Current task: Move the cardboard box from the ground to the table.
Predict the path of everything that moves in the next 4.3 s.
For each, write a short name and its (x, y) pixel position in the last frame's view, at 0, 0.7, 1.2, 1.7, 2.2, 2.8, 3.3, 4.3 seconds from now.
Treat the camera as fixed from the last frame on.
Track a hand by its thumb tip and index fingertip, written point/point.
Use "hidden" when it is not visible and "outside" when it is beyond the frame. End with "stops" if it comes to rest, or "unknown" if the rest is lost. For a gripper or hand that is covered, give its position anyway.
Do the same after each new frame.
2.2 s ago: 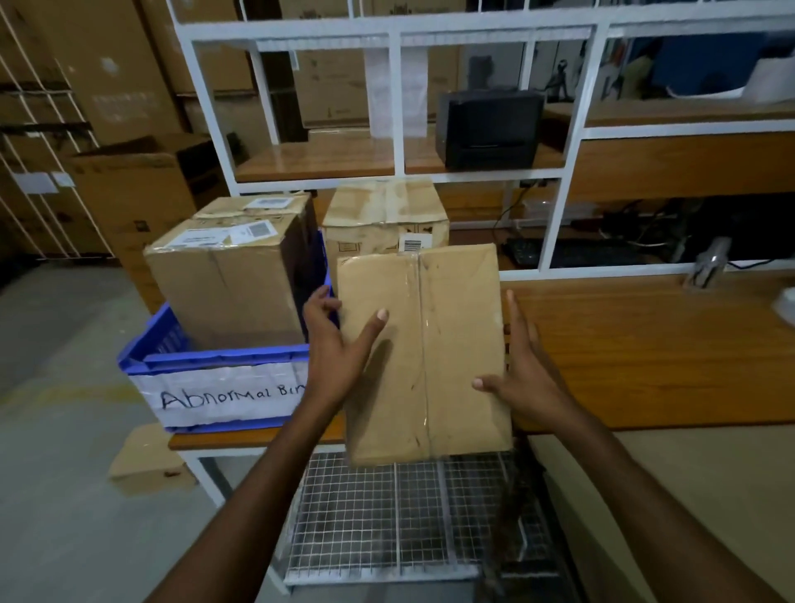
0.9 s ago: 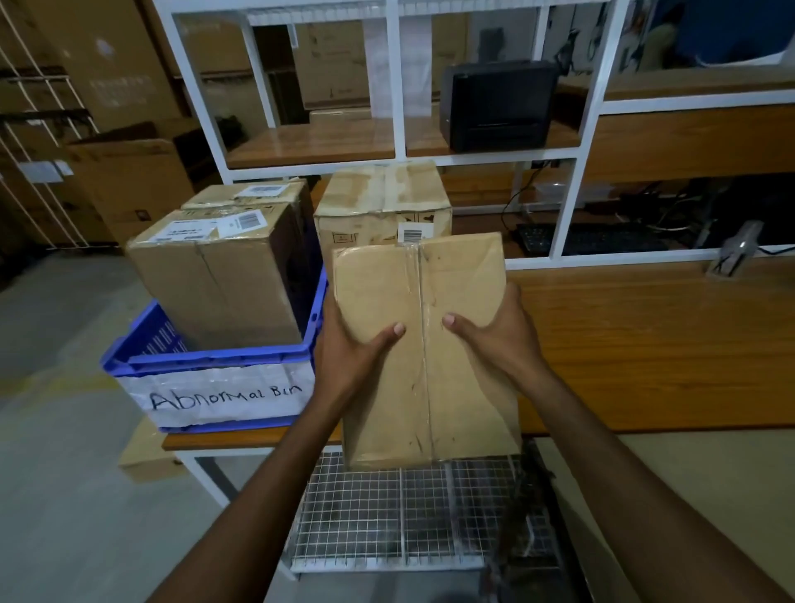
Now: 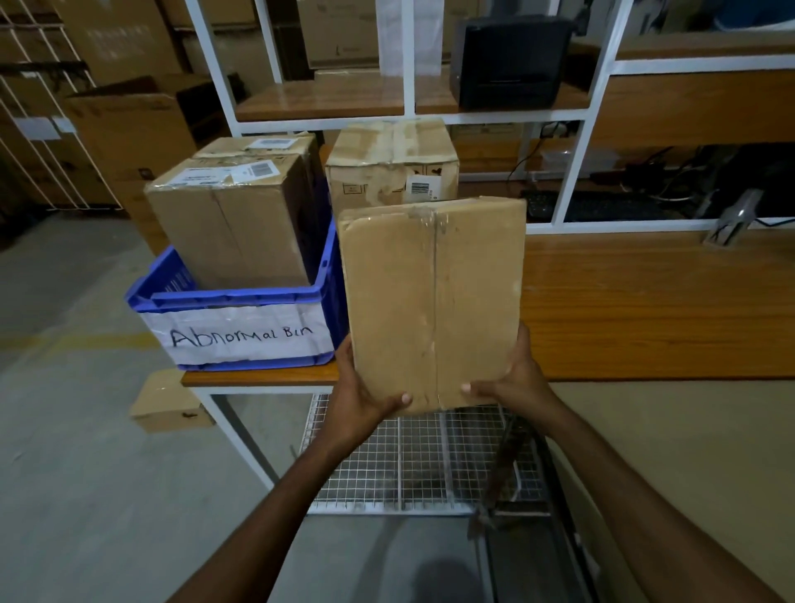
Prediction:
small taped cardboard box: (432, 305) (438, 272) (460, 333) (446, 293) (456, 278) (454, 291) (442, 310) (438, 282)
left hand: (416, 394)/(359, 332) (404, 360)/(370, 299) (405, 290)/(360, 263) (413, 306)/(368, 253) (428, 302)/(377, 225) (416, 285)/(374, 225) (398, 234)/(359, 210) (412, 317)/(354, 279)
right hand: (461, 387)/(502, 320) (495, 324)/(532, 254) (502, 300)/(531, 274) (488, 286)/(532, 244) (491, 302)/(535, 237) (506, 259)/(549, 206) (492, 229)/(516, 206) (472, 307)/(517, 253)

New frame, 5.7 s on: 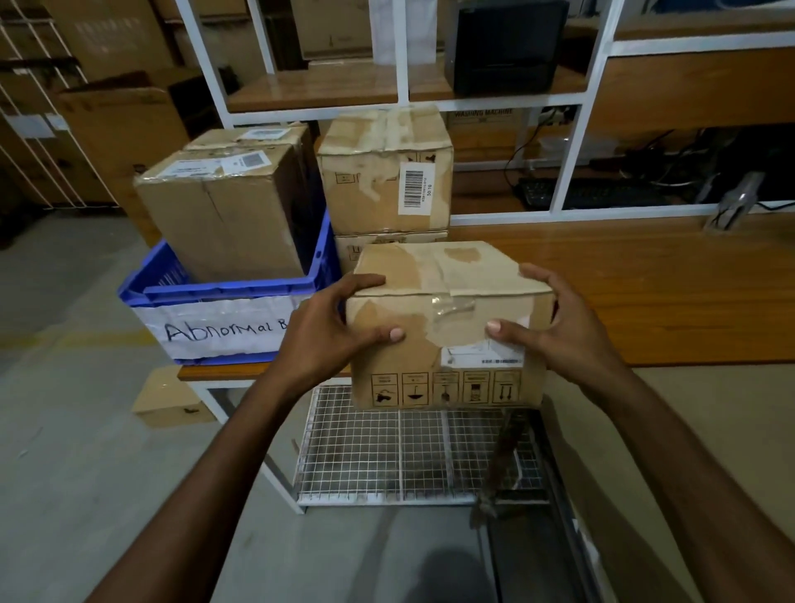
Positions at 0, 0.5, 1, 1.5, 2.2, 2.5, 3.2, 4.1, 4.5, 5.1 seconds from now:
small taped cardboard box: (447, 326) (459, 285) (451, 283) (434, 298) (433, 301) (467, 318) (456, 298) (441, 288) (440, 290) (444, 278)
left hand: (401, 331)/(382, 277) (409, 297)/(366, 224) (406, 356)/(351, 228) (361, 274)/(359, 239) (454, 256)/(391, 198) (420, 220)/(374, 200) (404, 186)/(371, 149) (416, 190)/(385, 165) (426, 261)/(403, 244) (421, 268)/(389, 247)
right hand: (485, 326)/(519, 265) (489, 297)/(540, 219) (498, 344)/(555, 207) (508, 262)/(555, 188) (508, 238)/(508, 228) (499, 196)/(509, 193) (501, 184)/(515, 174) (483, 195)/(503, 190) (479, 231)/(478, 249) (464, 265)/(494, 243)

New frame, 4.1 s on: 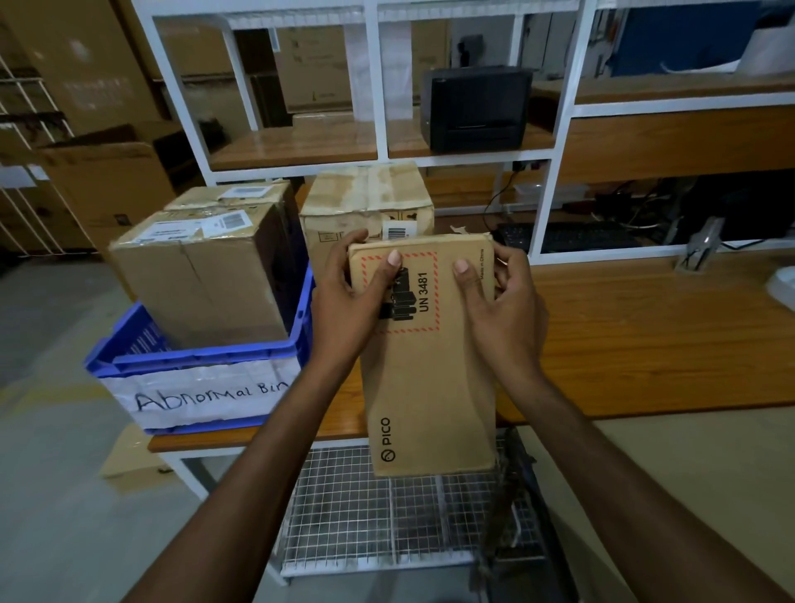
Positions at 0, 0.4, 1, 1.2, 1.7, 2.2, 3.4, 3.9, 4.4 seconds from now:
small taped cardboard box: (426, 354) (425, 355) (429, 340) (426, 335) (424, 320) (436, 364) (434, 345) (453, 301) (449, 321)
left hand: (396, 258)/(364, 231) (409, 326)/(386, 306) (404, 335)/(372, 309) (406, 357)/(392, 347) (421, 388)/(387, 349) (415, 381)/(389, 335) (398, 417)/(350, 344) (407, 402)/(367, 316) (437, 360)/(400, 297)
right hand: (463, 261)/(483, 253) (461, 296)/(461, 309) (448, 328)/(477, 301) (442, 351)/(466, 319) (453, 375)/(481, 326) (450, 379)/(485, 320) (459, 353)/(454, 319) (512, 331)/(510, 294) (443, 401)/(484, 323)

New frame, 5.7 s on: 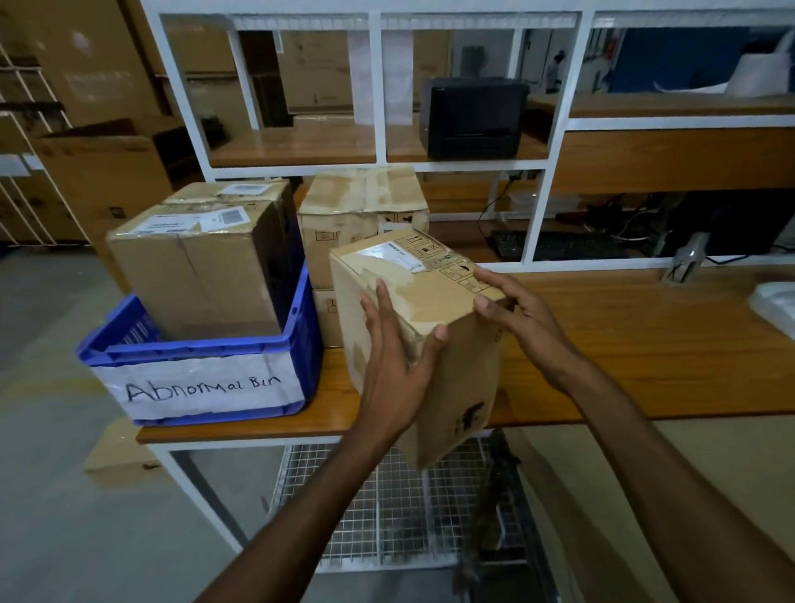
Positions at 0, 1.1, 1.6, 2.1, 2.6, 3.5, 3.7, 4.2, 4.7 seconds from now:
small taped cardboard box: (419, 342) (422, 349) (420, 347) (423, 360) (421, 367) (388, 372) (389, 371) (478, 357) (539, 338)
left hand: (444, 321)/(375, 273) (405, 331)/(380, 316) (401, 343)/(358, 319) (417, 420)/(377, 345) (424, 442)/(378, 341) (363, 385)/(314, 362) (370, 387)/(335, 346) (477, 455)/(447, 334) (529, 400)/(516, 350)
right hand: (468, 297)/(470, 269) (429, 329)/(465, 310) (432, 353)/(470, 312) (436, 412)/(454, 361) (435, 448)/(461, 355) (431, 372)/(456, 360) (432, 375)/(470, 362) (520, 359)/(549, 341) (566, 368)/(581, 326)

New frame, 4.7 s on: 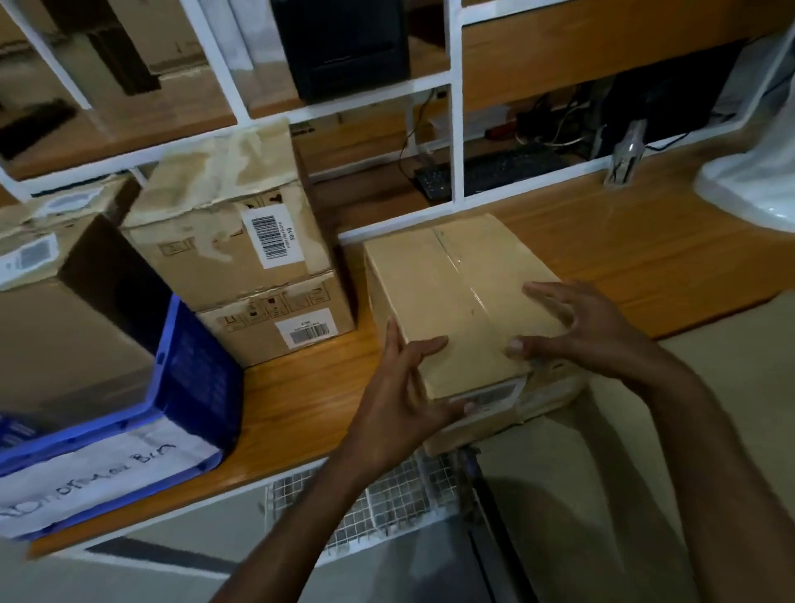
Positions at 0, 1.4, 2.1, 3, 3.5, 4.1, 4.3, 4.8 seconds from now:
small taped cardboard box: (470, 323) (399, 231) (404, 239) hidden hidden hidden hidden hidden
left hand: (470, 404)/(447, 340) (358, 282)/(358, 245) (306, 315)/(306, 322) outside outside outside (54, 519)/(61, 517) (131, 486)/(123, 512)
right hand: (508, 351)/(522, 285) (422, 272)/(413, 214) (379, 287)/(380, 285) outside outside (42, 488)/(47, 481) (100, 492)/(105, 487) (133, 480)/(140, 446)

